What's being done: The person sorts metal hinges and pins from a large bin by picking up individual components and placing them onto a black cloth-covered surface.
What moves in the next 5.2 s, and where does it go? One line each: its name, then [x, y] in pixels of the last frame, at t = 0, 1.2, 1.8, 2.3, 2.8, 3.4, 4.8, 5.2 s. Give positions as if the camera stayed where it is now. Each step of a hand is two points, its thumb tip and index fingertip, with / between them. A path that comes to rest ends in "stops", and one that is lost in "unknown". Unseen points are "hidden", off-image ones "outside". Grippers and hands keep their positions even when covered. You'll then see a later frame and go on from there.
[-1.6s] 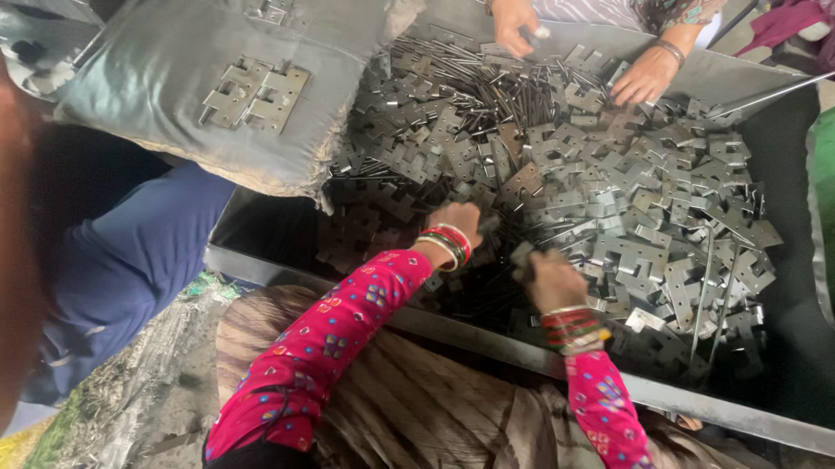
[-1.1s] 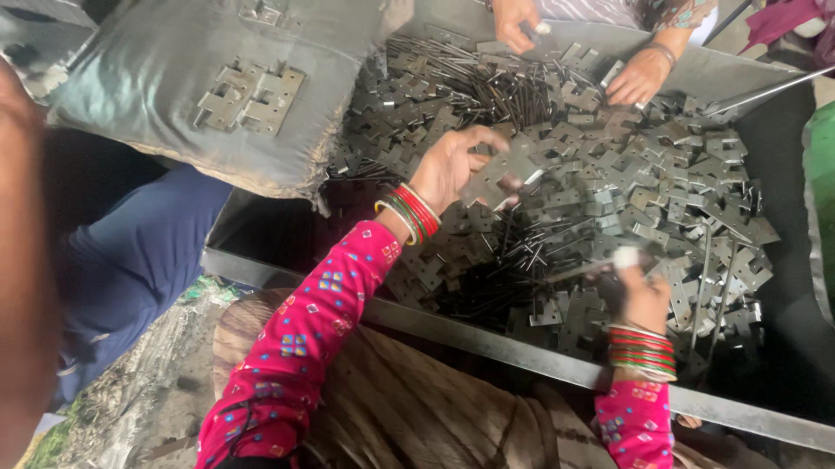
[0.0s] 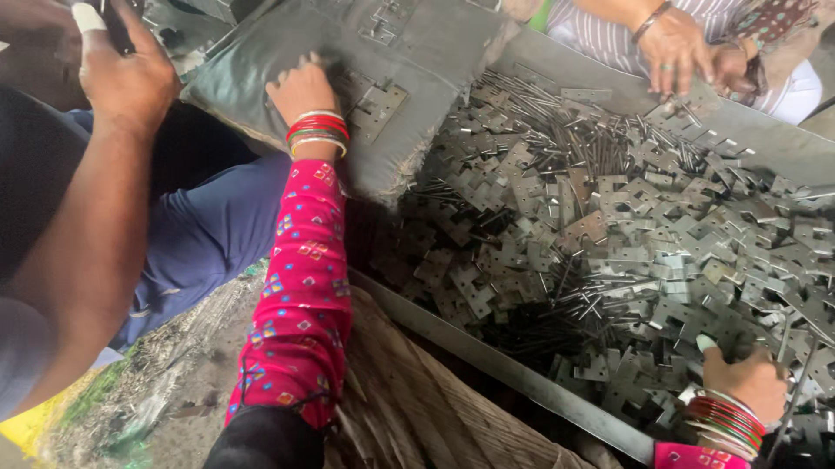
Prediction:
steel hinge leaf: hidden hidden [604, 233] [593, 277] hidden hidden hidden hidden
steel hinge leaf: hidden [536, 307] [691, 356] [629, 330] hidden hidden hidden hidden
steel hinge leaf: hidden hidden hidden hidden hidden hidden [606, 215] [590, 287]
steel hinge leaf: hidden hidden hidden hidden hidden [685, 359] [677, 356] [642, 319]
left hand: [314, 61]/[309, 42] [518, 273]/[519, 268] [585, 173]/[599, 214] [579, 280]/[579, 267] [323, 50]/[327, 51] [555, 181]/[539, 171] [583, 161]/[603, 191] [594, 289]/[597, 277]
right hand: [707, 355]/[747, 368] [548, 320]/[549, 309] [741, 333]/[707, 333] [618, 332]/[627, 314] [642, 376]/[658, 346] [700, 380]/[704, 375] [698, 325]/[670, 324] [633, 319]/[632, 309]

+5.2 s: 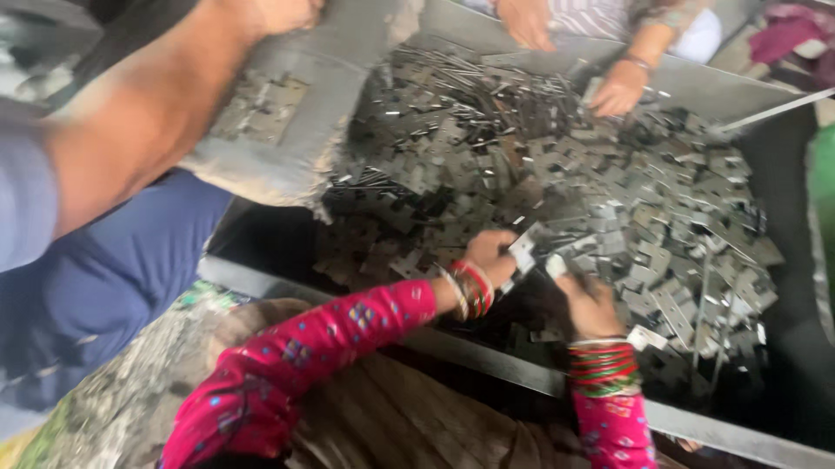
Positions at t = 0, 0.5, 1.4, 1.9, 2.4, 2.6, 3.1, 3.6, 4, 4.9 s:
steel hinge leaf: [522, 253] [323, 25] [287, 57] [287, 57] [287, 57] [287, 57] [287, 57] hidden hidden hidden
steel hinge leaf: [574, 274] [331, 22] [303, 61] [303, 61] [303, 61] [303, 61] [303, 61] hidden hidden hidden
steel hinge leaf: hidden hidden hidden [485, 212] [494, 201] [493, 210] [531, 239] [527, 181] [316, 38] hidden
steel hinge leaf: hidden hidden [609, 275] [578, 246] [554, 260] [543, 256] [571, 280] [536, 181] [322, 36] hidden
left hand: [526, 254]/[527, 243] [310, 46]/[306, 37] [471, 236]/[471, 228] [487, 204]/[485, 202] [492, 184]/[496, 180] [494, 196]/[498, 190] [549, 250]/[538, 239] [499, 207]/[506, 167] [319, 65]/[307, 36] [463, 255]/[461, 254]
right hand: [565, 275]/[564, 266] [620, 273]/[654, 278] [602, 263]/[595, 256] [567, 242]/[582, 234] [544, 269]/[562, 254] [539, 270]/[548, 247] [579, 260]/[562, 259] [652, 316]/[684, 310] [672, 322]/[685, 314] [782, 329]/[781, 319]

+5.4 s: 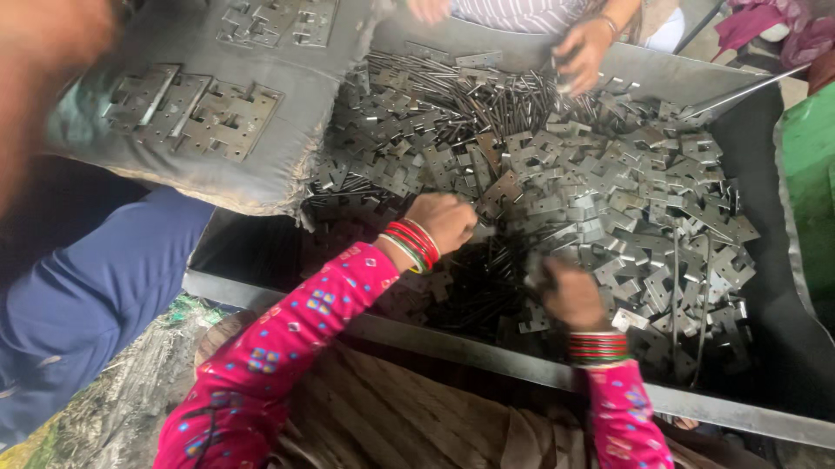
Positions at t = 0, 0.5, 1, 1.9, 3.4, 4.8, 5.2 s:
steel hinge leaf: [480, 232] [466, 169] [510, 241] hidden hidden hidden hidden
steel hinge leaf: [538, 271] [624, 277] [515, 244] hidden hidden hidden hidden
steel hinge leaf: hidden hidden hidden hidden [487, 203] [501, 211] [496, 229]
steel hinge leaf: hidden hidden hidden hidden [575, 294] [549, 284] [534, 265]
left hand: [464, 232]/[461, 227] [462, 152]/[473, 154] [502, 267]/[505, 237] [443, 211]/[443, 209] [460, 179]/[490, 202] [492, 233]/[490, 208] [480, 227]/[482, 223]
right hand: [544, 279]/[541, 257] [640, 255]/[624, 254] [539, 275]/[522, 267] [601, 314]/[604, 293] [582, 271]/[572, 264] [567, 275]/[540, 257] [523, 281]/[527, 252]

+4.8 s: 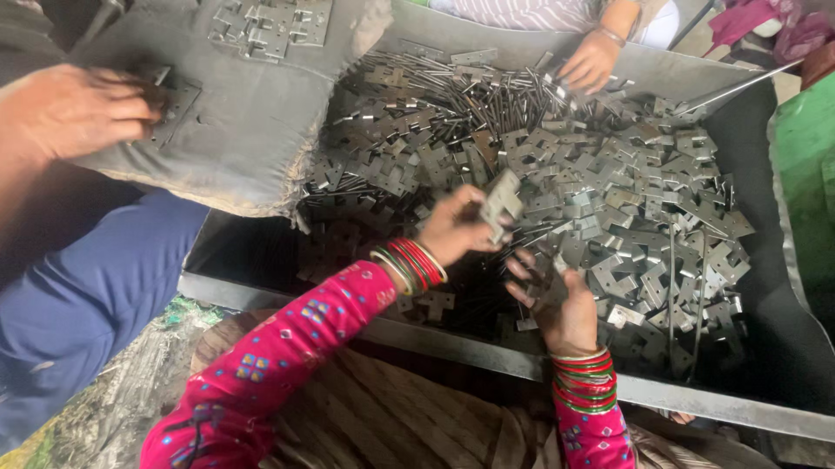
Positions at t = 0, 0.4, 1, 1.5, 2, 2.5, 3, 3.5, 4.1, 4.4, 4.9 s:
steel hinge leaf: [501, 206] [495, 225] [221, 108] hidden hidden hidden hidden hidden hidden hidden hidden
steel hinge leaf: [548, 280] [533, 260] hidden hidden hidden hidden hidden hidden hidden hidden hidden
steel hinge leaf: hidden hidden hidden hidden [455, 187] [465, 177] [483, 190] [211, 113] hidden hidden hidden
steel hinge leaf: hidden hidden hidden [709, 239] [512, 223] [568, 247] [545, 254] hidden hidden hidden hidden
steel hinge leaf: hidden hidden hidden hidden hidden hidden hidden hidden [649, 272] [487, 263] [582, 248]
left hand: [491, 228]/[490, 203] [479, 222]/[481, 218] [303, 100]/[283, 66] [433, 222]/[436, 202] [450, 193]/[444, 184] [457, 174]/[462, 165] [465, 211]/[463, 193] [277, 84]/[257, 45] [449, 226]/[452, 217] [456, 215]/[459, 211] [456, 138]/[461, 136]
right hand: [567, 270]/[539, 252] [522, 277]/[526, 247] [597, 278]/[617, 246] [711, 271]/[716, 271] [502, 225]/[517, 222] [572, 223]/[563, 219] [526, 255]/[534, 241] [609, 264]/[609, 249] [650, 264]/[635, 243] [487, 276]/[495, 262] [586, 246]/[584, 238]

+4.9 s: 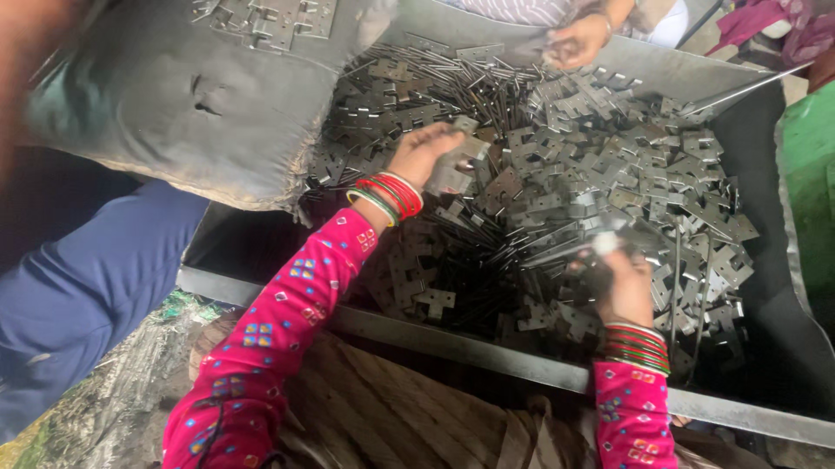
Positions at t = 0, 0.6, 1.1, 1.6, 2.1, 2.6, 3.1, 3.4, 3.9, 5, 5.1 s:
steel hinge leaf: [457, 159] [485, 192] [216, 121] [224, 99] [224, 99] [224, 99] [224, 99] [224, 99] [224, 99] [224, 99] hidden
steel hinge leaf: [587, 250] [489, 194] [379, 154] [242, 103] [242, 103] [242, 103] [242, 103] [242, 103] [242, 103] [242, 103] hidden
steel hinge leaf: hidden hidden hidden hidden hidden [461, 179] [470, 212] [470, 213] [502, 213] [245, 98] [245, 98]
steel hinge leaf: hidden hidden hidden [727, 211] [519, 226] [613, 245] [506, 227] [482, 218] [511, 213] [263, 101] [263, 101]
steel hinge leaf: hidden hidden hidden hidden hidden hidden hidden hidden hidden [673, 270] [635, 274]
left hand: [465, 137]/[469, 135] [470, 214]/[471, 185] [291, 82]/[266, 45] [488, 213]/[489, 211] [494, 203]/[493, 194] [457, 170]/[454, 156] [474, 234]/[467, 215] [460, 212]/[469, 203] [471, 234]/[484, 207] [430, 241]/[432, 230] [424, 251]/[427, 247]
right hand: [592, 248]/[589, 240] [535, 227]/[547, 230] [557, 206]/[560, 207] [714, 257]/[745, 243] [507, 253]/[521, 245] [634, 235]/[623, 231] [502, 233]/[496, 234] [541, 231]/[535, 210] [555, 244]/[549, 230] [684, 274]/[667, 264] [650, 262]/[634, 247]

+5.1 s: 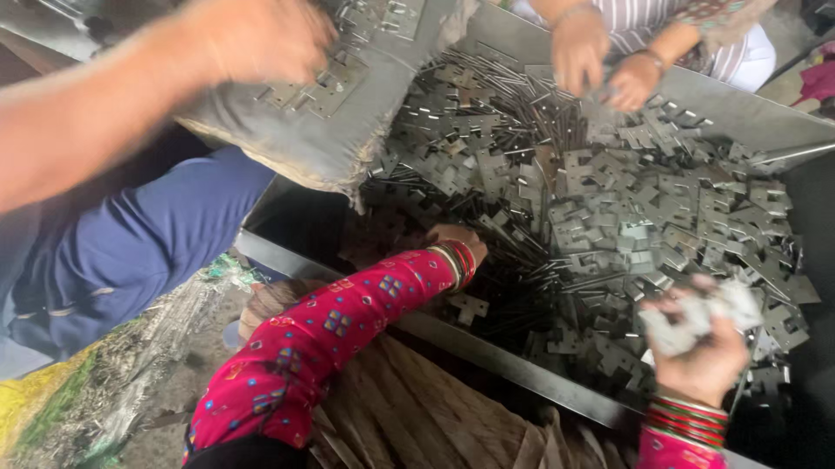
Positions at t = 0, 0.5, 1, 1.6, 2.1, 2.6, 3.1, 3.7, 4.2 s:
steel hinge leaf: [701, 317] [514, 269] [626, 272] [555, 266] [397, 57] [328, 87] stops
steel hinge leaf: hidden hidden [492, 222] [547, 269] [445, 187] [312, 82] stops
steel hinge leaf: hidden hidden hidden hidden hidden hidden [681, 285] [508, 271] [623, 280]
steel hinge leaf: hidden hidden hidden hidden hidden hidden hidden [502, 222] [514, 172]
left hand: [469, 258]/[471, 255] [486, 259]/[481, 253] [491, 252]/[501, 246] [543, 279]/[541, 269] [384, 74]/[380, 67] [500, 210]/[503, 201] [477, 240]/[477, 239] [489, 243]/[495, 234] [500, 186]/[506, 149]
right hand: [719, 306]/[701, 288] [520, 276]/[525, 269] [607, 271]/[604, 267] [564, 263]/[550, 261] [565, 235]/[589, 226] [576, 230]/[599, 225] [747, 280]/[680, 259] [517, 279]/[514, 260] [639, 254]/[628, 245]

